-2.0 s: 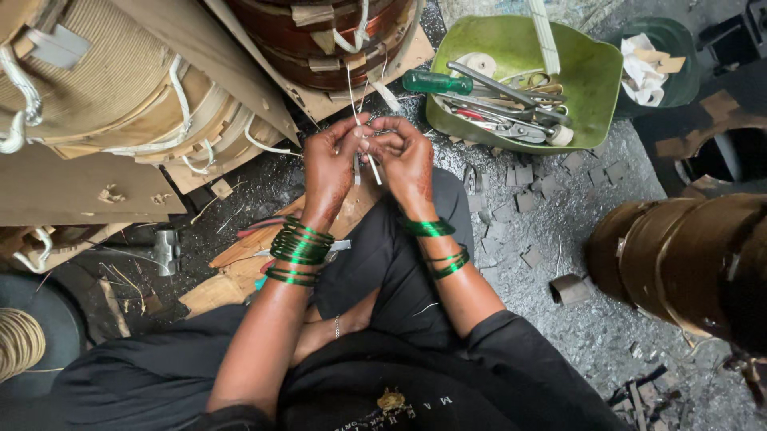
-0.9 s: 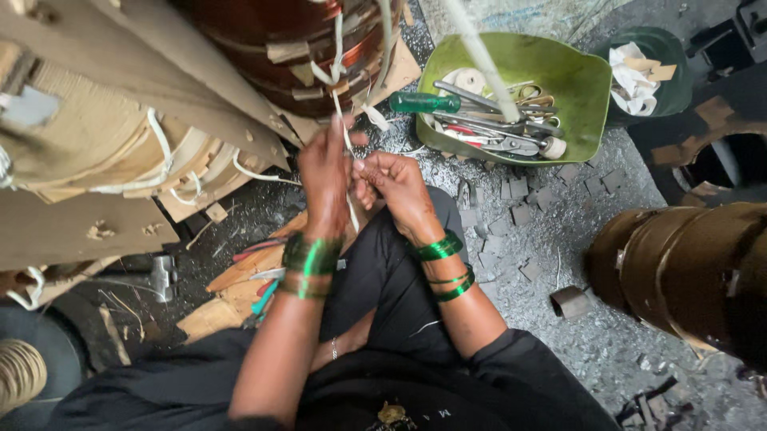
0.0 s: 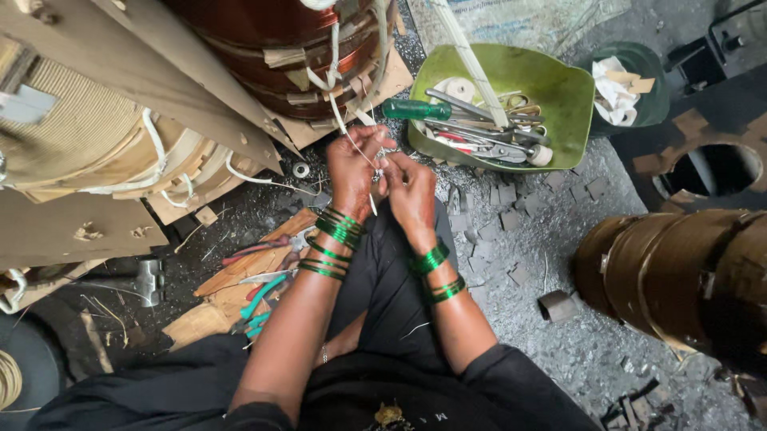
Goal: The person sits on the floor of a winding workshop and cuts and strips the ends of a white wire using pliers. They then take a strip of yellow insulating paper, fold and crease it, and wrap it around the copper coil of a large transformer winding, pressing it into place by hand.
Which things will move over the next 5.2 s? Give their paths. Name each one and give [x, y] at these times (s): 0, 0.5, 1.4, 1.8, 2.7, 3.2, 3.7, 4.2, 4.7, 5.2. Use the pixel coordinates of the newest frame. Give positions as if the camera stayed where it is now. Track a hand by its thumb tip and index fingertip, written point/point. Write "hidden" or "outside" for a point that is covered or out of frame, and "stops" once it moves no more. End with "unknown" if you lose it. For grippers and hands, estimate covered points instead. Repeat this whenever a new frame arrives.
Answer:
short white wire sleeve: [373, 204] [382, 196] [399, 183] [405, 210] [387, 122] [375, 103] [377, 103] [369, 90] [367, 94] [365, 97]
left hand: [381, 127]/[384, 124] [360, 151]/[382, 132] [393, 150]/[400, 144] [394, 148]/[400, 143] [378, 99]/[390, 95] [371, 86]/[384, 87] [373, 75]/[385, 71] [343, 144]/[349, 127] [352, 120]/[353, 111] [358, 102]/[366, 94]
right hand: [384, 162]/[378, 167] [378, 199]/[374, 185] [399, 191]/[397, 178] [401, 189]/[398, 175] [387, 132]/[381, 136] [388, 128]/[380, 130] [384, 125]/[382, 137] [367, 97]/[358, 96] [363, 112]/[355, 97] [366, 100]/[352, 108]

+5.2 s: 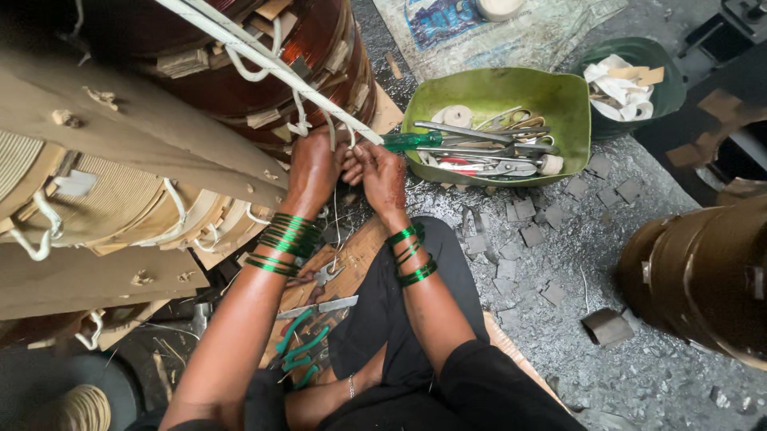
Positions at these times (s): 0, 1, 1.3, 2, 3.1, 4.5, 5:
right hand: [352, 139]/[343, 148] [350, 159]/[362, 138] [351, 145]/[354, 144] [341, 147]/[351, 144] [348, 145]/[350, 156] [354, 133]/[355, 162] [345, 155]/[355, 147]

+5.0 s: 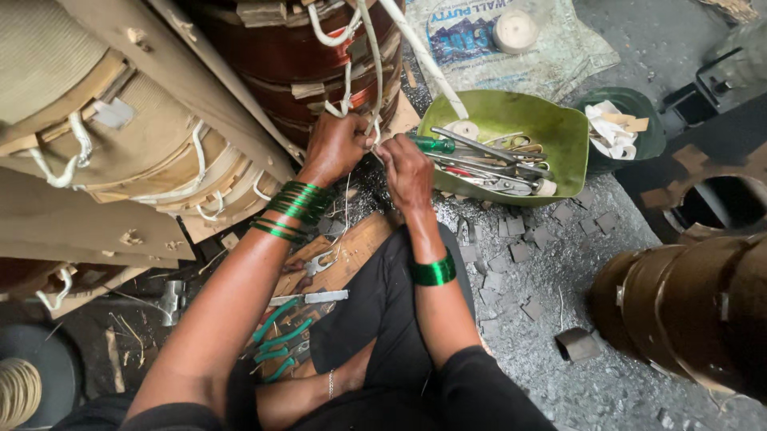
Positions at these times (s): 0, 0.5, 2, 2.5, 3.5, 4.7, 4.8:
teal-handled long-nose pliers: [276, 323] [276, 323] [268, 349] [366, 204] [368, 179] [324, 317] [293, 271]
left hand: [376, 138]/[374, 130] [376, 138]/[373, 130] [380, 141]/[376, 135] [382, 137]/[374, 131] [381, 138]/[374, 131] [394, 130]/[386, 137] [396, 121]/[389, 126]
right hand: [370, 145]/[379, 140] [373, 159]/[391, 135] [265, 342]/[247, 328] [348, 206]/[346, 198] [355, 176]/[349, 178] [292, 271]/[289, 273] [278, 278]/[283, 281]

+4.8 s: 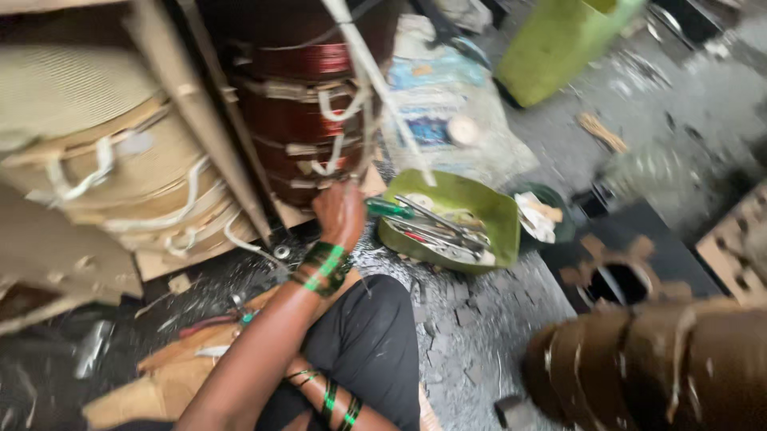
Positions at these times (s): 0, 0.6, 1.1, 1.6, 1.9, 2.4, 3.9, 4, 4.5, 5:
teal-handled long-nose pliers: [247, 318] [220, 337] [211, 356] hidden hidden hidden [210, 354] stops
left hand: [364, 188]/[357, 192] [364, 161]/[367, 165] outside outside outside unknown
right hand: [227, 326]/[231, 330] [201, 350]/[232, 336] [213, 345]/[206, 330] outside outside outside outside outside outside [311, 357]/[332, 320]

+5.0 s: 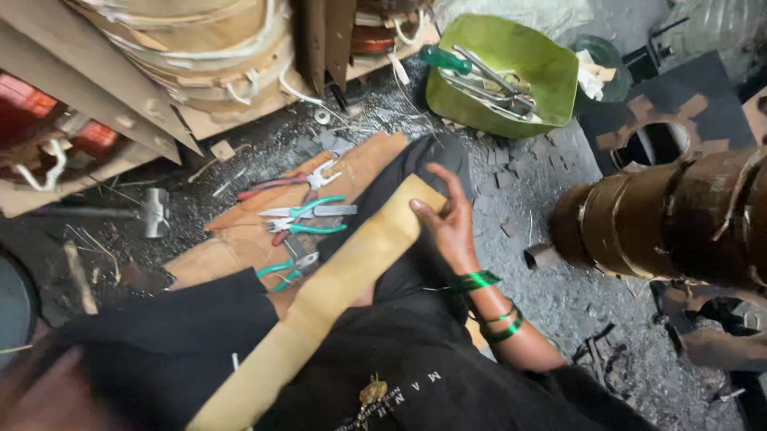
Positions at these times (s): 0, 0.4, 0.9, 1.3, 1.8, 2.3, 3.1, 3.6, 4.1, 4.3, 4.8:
long yellow paper strip: [330, 291] [391, 232] [392, 224] [388, 220] [402, 211] [415, 210] [266, 254] stops
short folded yellow paper strip: hidden hidden hidden hidden hidden hidden [449, 202] [363, 186] [141, 413] [103, 406] [60, 425]
left hand: [136, 340]/[72, 318] [378, 234]/[366, 232] [381, 213]/[367, 216] [378, 195]/[373, 202] [405, 212]/[400, 189] [406, 203]/[418, 202] [423, 212]/[434, 201] [333, 221]/[330, 215] outside/[139, 418] [129, 413]/[114, 390] outside
right hand: [412, 204]/[429, 169] [454, 194]/[460, 197] [461, 200]/[461, 201] [465, 201]/[464, 201] [473, 201]/[472, 203] [490, 215]/[490, 211] [489, 195]/[499, 182] [399, 132]/[394, 114] outside outside outside

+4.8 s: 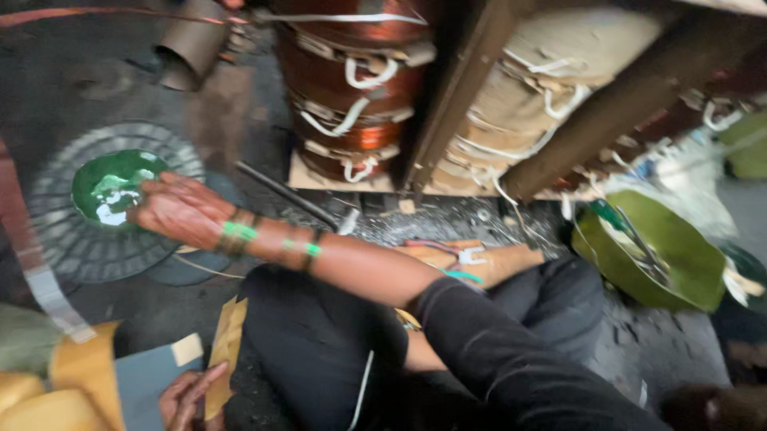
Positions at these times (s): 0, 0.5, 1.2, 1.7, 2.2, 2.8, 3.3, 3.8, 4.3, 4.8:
short folded yellow paper strip: [224, 353] [359, 272] [436, 254] [398, 232] [387, 171] [368, 157] [366, 128] [371, 131] [362, 133] [339, 75]
green plastic bowl: [116, 189] [454, 226] [454, 218] stops
left hand: [222, 391]/[219, 362] [352, 289]/[352, 269] [438, 234]/[442, 224] [392, 221]/[388, 202] [346, 135]/[335, 119] [341, 118]/[333, 103] [349, 134]/[346, 125] [356, 127]/[348, 120] [359, 135]/[342, 119] [356, 123]/[347, 113]
right hand: [149, 227]/[115, 212] [454, 248]/[448, 236] [472, 251]/[468, 237] [441, 221]/[433, 199] [375, 144]/[377, 151] [352, 125]/[342, 120] [370, 135]/[367, 135] [380, 145]/[388, 145] [344, 107]/[343, 122] [362, 128]/[345, 113]

